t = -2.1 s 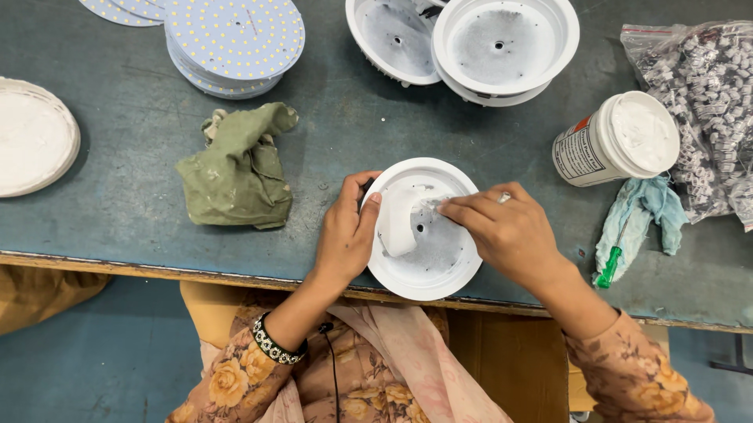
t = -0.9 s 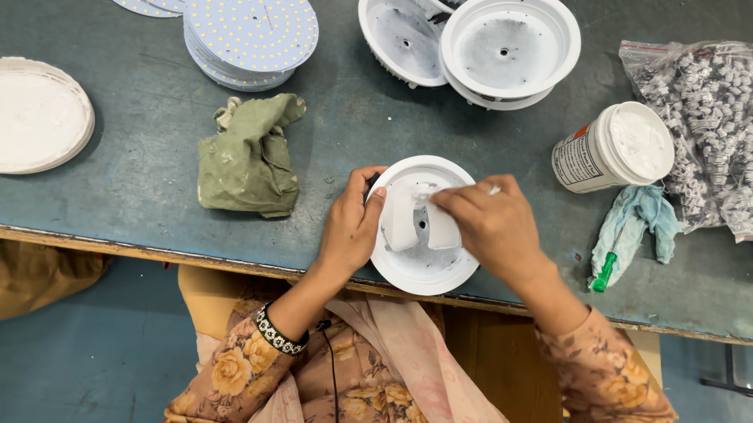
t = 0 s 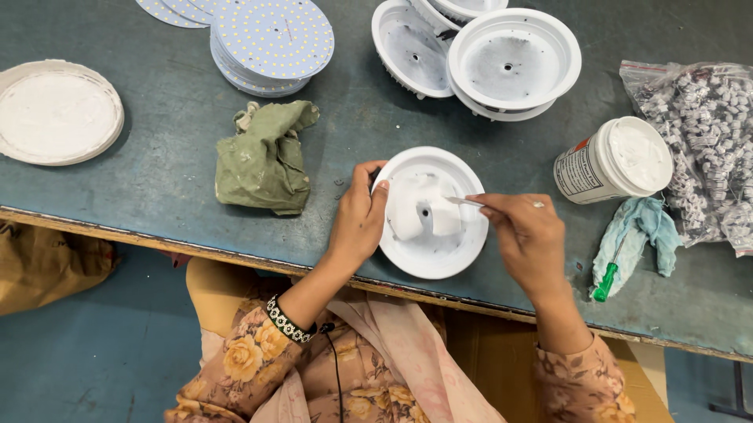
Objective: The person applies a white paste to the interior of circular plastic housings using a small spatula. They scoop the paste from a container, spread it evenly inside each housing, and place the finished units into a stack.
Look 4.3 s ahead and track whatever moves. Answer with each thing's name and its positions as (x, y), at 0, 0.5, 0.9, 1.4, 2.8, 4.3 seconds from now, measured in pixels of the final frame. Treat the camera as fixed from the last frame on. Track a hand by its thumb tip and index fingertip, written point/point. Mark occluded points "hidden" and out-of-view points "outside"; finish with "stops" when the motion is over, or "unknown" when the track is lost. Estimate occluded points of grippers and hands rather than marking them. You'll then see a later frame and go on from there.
small metal spatula: (464, 202) (466, 216) (452, 212) (449, 235) (432, 225) (503, 211)
round white plastic housing: (428, 213) (439, 233) (435, 235) (434, 214) (434, 207) (438, 206)
round LED board with metal back: (273, 29) (273, 29) (273, 29) (273, 29) (273, 29) (269, 89)
left hand: (385, 185)/(383, 170) (409, 196)/(390, 185) (413, 189)/(415, 182) (402, 175)/(398, 167) (396, 177)/(392, 167) (260, 82)/outside
right hand: (488, 210)/(476, 198) (491, 230)/(480, 216) (480, 226)/(463, 214) (465, 257)/(452, 242) (444, 246)/(434, 230) (526, 216)/(512, 203)

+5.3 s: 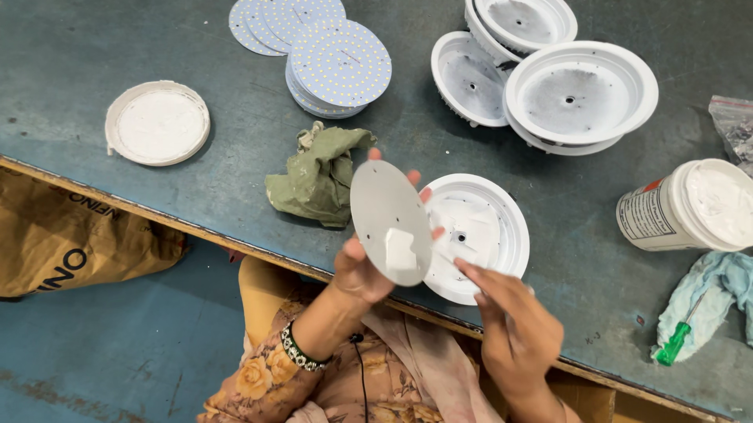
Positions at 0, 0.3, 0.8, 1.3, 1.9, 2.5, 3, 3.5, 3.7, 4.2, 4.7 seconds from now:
small metal spatula: (453, 262) (430, 257) (440, 262) (424, 284) (440, 263) (469, 246) (462, 247) (435, 260) (429, 273) (439, 237) (417, 285)
round LED board with metal back: (391, 223) (403, 241) (406, 245) (405, 236) (412, 240) (424, 268) (436, 279) (426, 274) (419, 271) (403, 261) (393, 246)
left hand: (351, 249)/(374, 157) (378, 269)/(393, 168) (395, 290)/(388, 174) (408, 282)/(378, 173) (408, 284)/(389, 168) (406, 308)/(417, 190) (429, 334)/(426, 202) (422, 323)/(414, 200) (412, 311)/(402, 198) (358, 260)/(420, 187) (347, 241)/(397, 177)
right hand: (476, 290)/(469, 270) (456, 277)/(449, 256) (469, 281)/(460, 266) (462, 309)/(452, 294) (470, 283)/(462, 266) (500, 270)/(494, 252) (474, 255)/(472, 238) (459, 281)/(449, 266) (452, 298)/(447, 283) (465, 260)/(462, 245) (444, 312)/(435, 300)

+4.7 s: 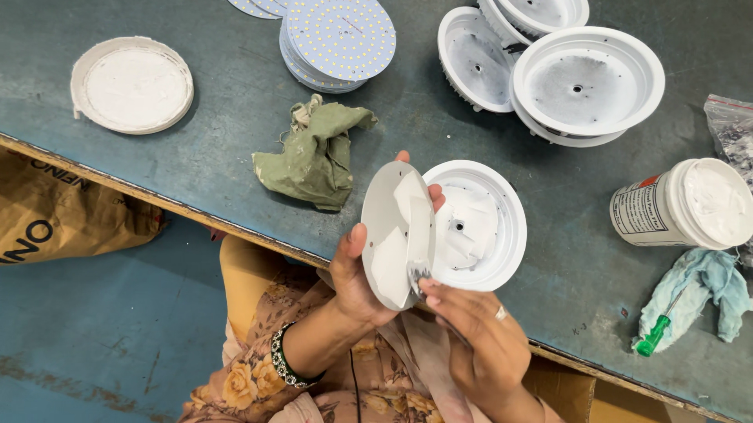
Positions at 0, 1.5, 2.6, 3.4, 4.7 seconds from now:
small metal spatula: (420, 277) (417, 280) (412, 291) (430, 255) (751, 211)
round LED board with metal back: (398, 235) (383, 225) (366, 218) (389, 224) (365, 222)
left hand: (353, 228)/(404, 162) (329, 187)/(402, 161) (305, 206)/(344, 153) (331, 205)/(387, 151) (312, 209)/(367, 160)
right hand: (446, 306)/(439, 294) (456, 285)/(444, 285) (444, 314)/(436, 308) (460, 276)/(456, 269) outside

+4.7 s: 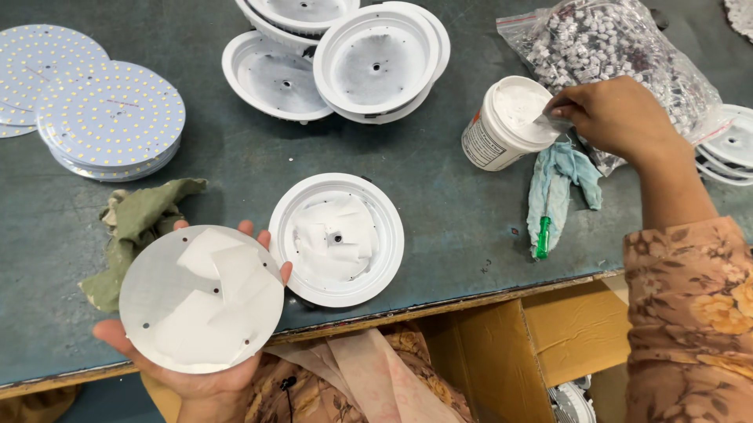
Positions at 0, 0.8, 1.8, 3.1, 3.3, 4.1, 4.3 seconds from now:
small metal spatula: (553, 116) (597, 72) (285, 250) (199, 316) (200, 322) (222, 284) (218, 313)
round LED board with metal back: (202, 298) (214, 295) (263, 297) (224, 315) (223, 317) (217, 321) (214, 320)
left hand: (97, 335)/(186, 227) (110, 325)/(200, 221) (204, 343)/(239, 217) (170, 388)/(195, 228) (157, 396)/(196, 229) (138, 388)/(196, 224) (128, 380)/(190, 225)
right hand: (562, 109)/(554, 105) (608, 66)/(603, 63) (309, 253)/(301, 232) (245, 335)/(227, 326) (244, 344)/(225, 335) (265, 290)/(243, 283) (270, 319)/(243, 318)

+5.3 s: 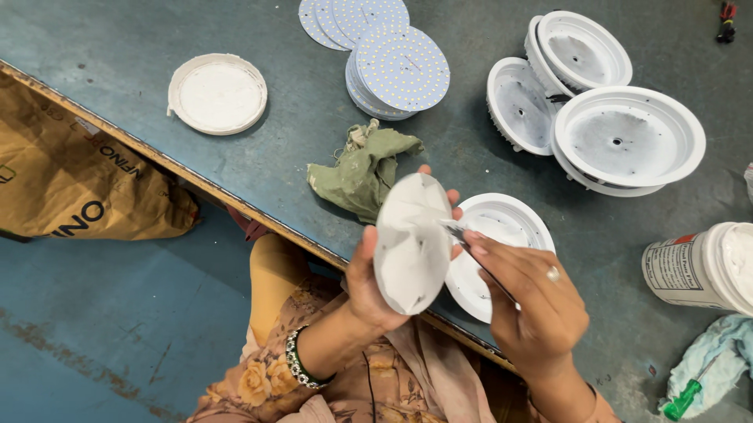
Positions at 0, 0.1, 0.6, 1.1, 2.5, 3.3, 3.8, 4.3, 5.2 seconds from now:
small metal spatula: (459, 235) (434, 226) (419, 239) (416, 264) (527, 280) (636, 316) (616, 314) (597, 330) outside
round white plastic housing: (498, 255) (498, 255) (498, 255) (498, 255) (498, 255) (498, 255) (504, 262) outside outside
round LED board with metal back: (413, 243) (422, 249) (419, 255) (412, 252) (497, 255) (536, 260) (528, 256) outside outside
left hand: (362, 231)/(423, 173) (371, 236)/(431, 177) (379, 246)/(434, 181) (369, 242)/(426, 176) (398, 254)/(469, 190) (526, 322)/(563, 249) (472, 219)/(459, 201) outside (532, 156)/(550, 128)
right hand: (475, 259)/(474, 243) (462, 259)/(461, 243) (452, 266)/(444, 253) (442, 298)/(434, 286) (534, 288)/(543, 273) (662, 330)/(659, 319) (642, 324)/(640, 318) (616, 334)/(606, 320) outside

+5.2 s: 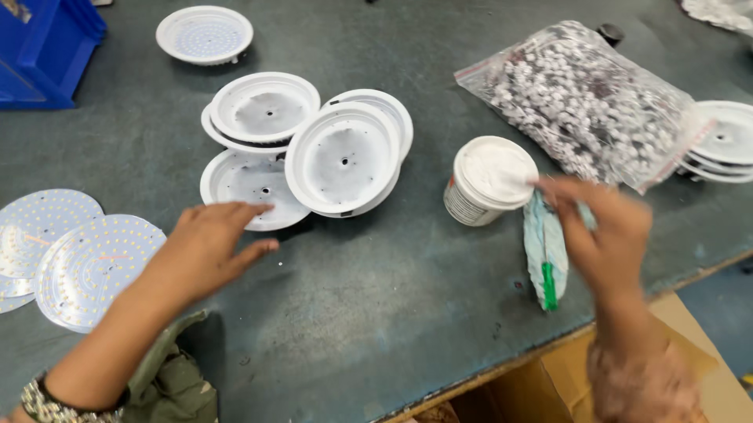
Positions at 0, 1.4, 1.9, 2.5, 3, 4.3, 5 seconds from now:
small metal spatula: (529, 182) (552, 132) (583, 121) (419, 242) (371, 295) (321, 370) (328, 365)
round white plastic housing: (255, 189) (291, 272) (314, 335) (309, 363) (328, 398) (342, 384) (335, 382)
left hand: (271, 246)/(267, 206) (291, 309)/(293, 287) (339, 393)/(345, 375) (316, 410)/(327, 382) outside (278, 367)/(276, 342) (270, 369)/(270, 342)
right hand: (549, 205)/(543, 195) (567, 129)/(561, 122) (607, 126)/(601, 117) (450, 225)/(434, 221) (392, 281)/(377, 278) (350, 379)/(335, 370) (365, 378)/(342, 367)

